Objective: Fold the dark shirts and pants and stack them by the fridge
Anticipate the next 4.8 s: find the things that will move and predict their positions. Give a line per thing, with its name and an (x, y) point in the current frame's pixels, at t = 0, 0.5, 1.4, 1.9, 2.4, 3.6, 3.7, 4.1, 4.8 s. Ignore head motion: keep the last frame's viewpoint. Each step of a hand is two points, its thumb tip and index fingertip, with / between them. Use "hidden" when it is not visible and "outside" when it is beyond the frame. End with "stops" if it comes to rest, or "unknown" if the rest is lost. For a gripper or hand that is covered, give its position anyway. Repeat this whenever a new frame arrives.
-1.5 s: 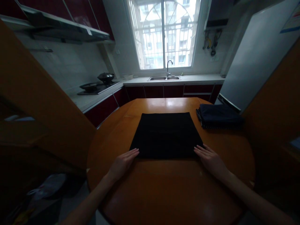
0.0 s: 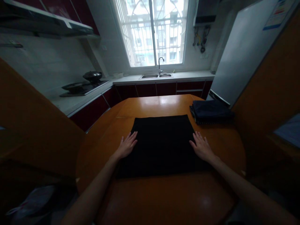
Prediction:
left hand: (135, 139)/(136, 132) (162, 163)/(165, 149) (127, 143)/(127, 136) (139, 141)/(137, 142) (139, 137)/(137, 137) (119, 178)/(123, 168) (121, 179)/(125, 170) (121, 172)/(121, 167) (122, 178)/(126, 169)
right hand: (190, 140)/(193, 133) (165, 163)/(166, 149) (195, 141)/(193, 133) (187, 136)/(186, 137) (187, 132)/(186, 133) (205, 164)/(201, 157) (206, 168)/(202, 161) (210, 162)/(208, 157) (208, 167)/(204, 164)

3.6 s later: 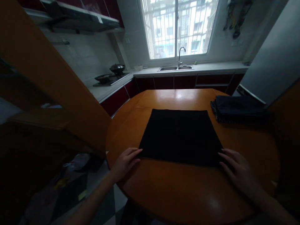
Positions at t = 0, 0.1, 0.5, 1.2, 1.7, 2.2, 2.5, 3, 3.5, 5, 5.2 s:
black garment: (180, 135) (181, 135) (179, 134) (179, 134) (179, 138) (180, 143) (177, 143) (177, 145) (177, 144) (179, 155) (179, 155)
left hand: (137, 157)/(141, 149) (139, 158)/(142, 151) (139, 152)/(139, 149) (140, 157)/(144, 151) (136, 163)/(142, 160) (167, 149)/(170, 137) (159, 141)/(160, 131) (155, 117)/(153, 113) (154, 113)/(152, 112) (133, 163)/(139, 163) (132, 165)/(139, 165)
right hand: (223, 163)/(219, 155) (223, 166)/(219, 159) (229, 162)/(227, 157) (225, 166)/(221, 162) (233, 171)/(226, 170) (189, 148)/(185, 138) (193, 146)/(192, 134) (200, 118)/(198, 114) (203, 115)/(203, 114) (235, 174)/(223, 169) (237, 174)/(225, 168)

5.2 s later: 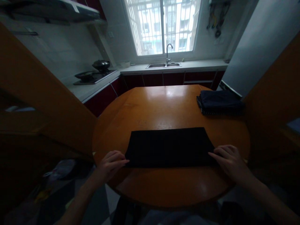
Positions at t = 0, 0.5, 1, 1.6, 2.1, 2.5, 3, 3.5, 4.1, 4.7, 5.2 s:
left hand: (122, 163)/(129, 162) (122, 165)/(130, 164) (169, 140)/(169, 131) (146, 142)/(141, 132) (162, 149)/(161, 136) (164, 160)/(163, 145) (177, 142)/(173, 129) (177, 141)/(172, 130) unknown
right hand: (218, 158)/(208, 154) (218, 161)/(208, 157) (175, 138)/(172, 128) (189, 140)/(192, 129) (175, 151)/(175, 138) (191, 156)/(188, 143) (193, 134)/(191, 126) (196, 134)/(197, 132) (200, 135)/(202, 137) (203, 134)/(201, 132) (187, 126)/(187, 127)

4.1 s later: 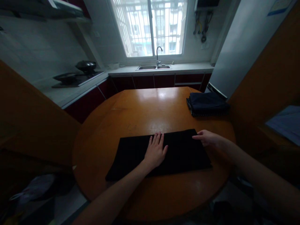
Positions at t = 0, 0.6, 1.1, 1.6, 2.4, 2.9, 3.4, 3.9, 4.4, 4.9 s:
black garment: (160, 154) (161, 154) (157, 156) (148, 161) (137, 159) stops
right hand: (191, 138)/(192, 139) (193, 138)/(191, 135) (176, 132)/(177, 132) (154, 135)/(156, 133) (148, 131)/(146, 131) (143, 138)/(145, 138) (143, 138)/(145, 139) (145, 137)/(144, 138) (148, 131)/(150, 132) (147, 145)/(151, 134)

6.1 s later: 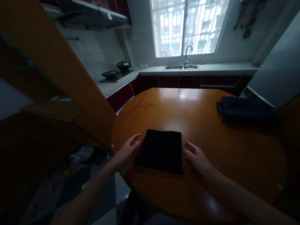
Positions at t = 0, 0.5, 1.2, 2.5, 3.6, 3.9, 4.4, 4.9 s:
black garment: (161, 151) (158, 149) (179, 149) (247, 104) stops
left hand: (140, 141)/(140, 135) (147, 139)/(144, 133) (168, 143)/(164, 131) (232, 103)/(227, 95) (223, 93)/(220, 90) (205, 107)/(204, 103) (179, 137)/(180, 130) (178, 136)/(182, 129)

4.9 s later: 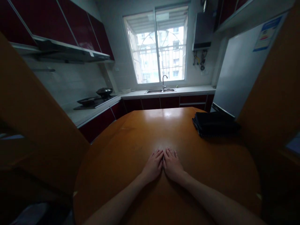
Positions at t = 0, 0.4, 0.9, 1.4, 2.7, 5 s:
left hand: (162, 161)/(165, 151) (161, 163)/(166, 153) (159, 167)/(166, 158) (158, 168)/(165, 159) (158, 162)/(162, 163) unknown
right hand: (165, 160)/(163, 150) (165, 163)/(162, 152) (170, 165)/(163, 155) (170, 164)/(163, 155) (169, 162)/(164, 156) (166, 166)/(162, 166)

